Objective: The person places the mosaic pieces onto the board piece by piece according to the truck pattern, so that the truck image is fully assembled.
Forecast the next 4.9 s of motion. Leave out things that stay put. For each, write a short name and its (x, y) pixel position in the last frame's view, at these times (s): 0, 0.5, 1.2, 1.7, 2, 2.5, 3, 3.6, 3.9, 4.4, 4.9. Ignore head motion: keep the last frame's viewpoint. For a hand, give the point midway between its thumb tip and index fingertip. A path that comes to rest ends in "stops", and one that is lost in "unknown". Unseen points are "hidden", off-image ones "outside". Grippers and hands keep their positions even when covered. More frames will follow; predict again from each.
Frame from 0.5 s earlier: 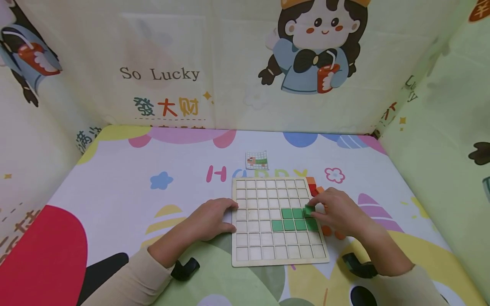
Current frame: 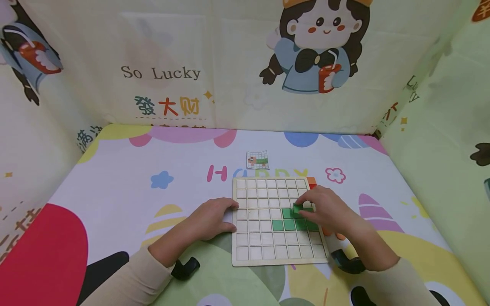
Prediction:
green square mosaic tile: (297, 209) (283, 212) (275, 213) stops
right hand: (299, 212) (285, 215) (276, 215) (276, 216) (276, 216) (277, 217) (276, 216) (277, 215) (278, 215) (290, 207) (304, 205)

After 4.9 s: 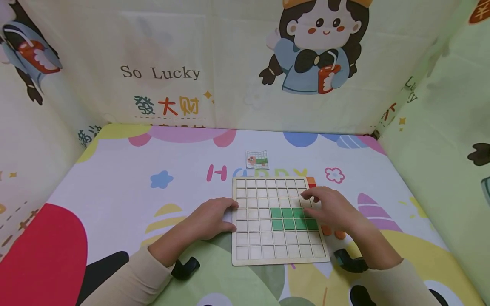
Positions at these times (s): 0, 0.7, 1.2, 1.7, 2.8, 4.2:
orange square mosaic tile: hidden hidden hidden (334, 208) (333, 209) (315, 210)
right hand: (304, 205) (319, 205) (328, 206) (330, 205) (335, 213) (314, 213)

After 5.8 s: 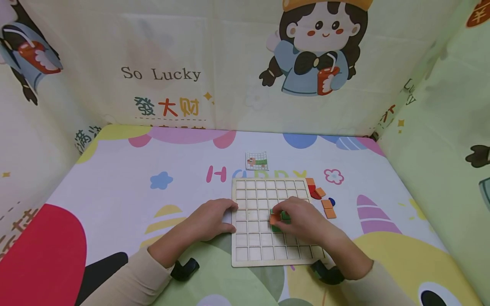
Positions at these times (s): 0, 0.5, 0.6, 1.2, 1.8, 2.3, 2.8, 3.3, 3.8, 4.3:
orange square mosaic tile: (274, 219) (267, 221) (266, 222) stops
right hand: (275, 223) (268, 225) (266, 225) (263, 230) (265, 229) (265, 229) (277, 219) (304, 210) (324, 212) (331, 216)

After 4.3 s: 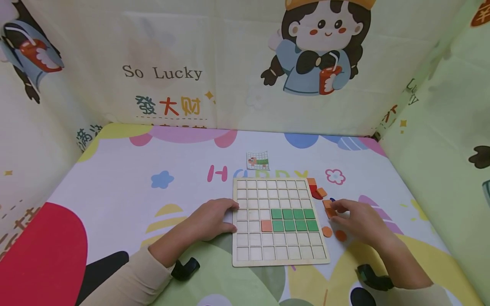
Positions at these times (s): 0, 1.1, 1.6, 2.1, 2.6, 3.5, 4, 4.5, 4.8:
orange square mosaic tile: (331, 213) (328, 215) (328, 215) (328, 216) (326, 213) (304, 209) (290, 207) (282, 207) (276, 209)
right hand: (332, 216) (330, 219) (329, 220) (329, 221) (327, 217) (303, 212) (290, 211) (281, 213) (276, 213)

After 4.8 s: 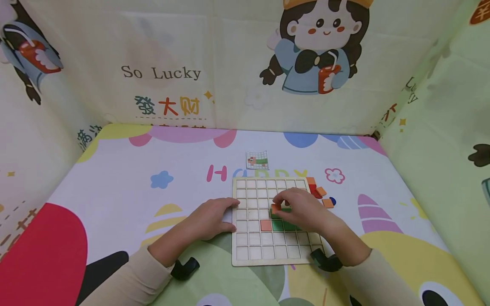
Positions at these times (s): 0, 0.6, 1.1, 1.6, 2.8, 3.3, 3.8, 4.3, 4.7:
orange square mosaic tile: (276, 208) (266, 213) stops
right hand: (275, 212) (265, 215) (264, 217) (263, 217) (268, 216) (285, 209) (310, 205) (326, 207) (327, 208)

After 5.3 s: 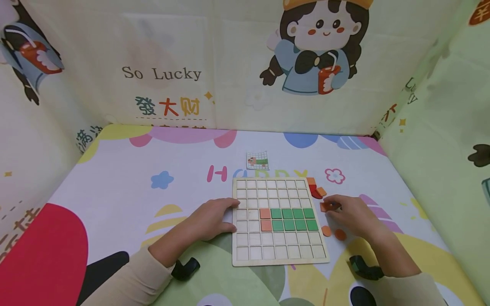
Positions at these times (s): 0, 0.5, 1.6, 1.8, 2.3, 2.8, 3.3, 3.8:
orange square mosaic tile: (325, 207) (323, 211) (315, 207) (312, 204) (300, 202) (283, 201) (270, 202) (263, 202)
right hand: (326, 211) (323, 214) (316, 208) (312, 206) (300, 203) (284, 202) (270, 203) (262, 204)

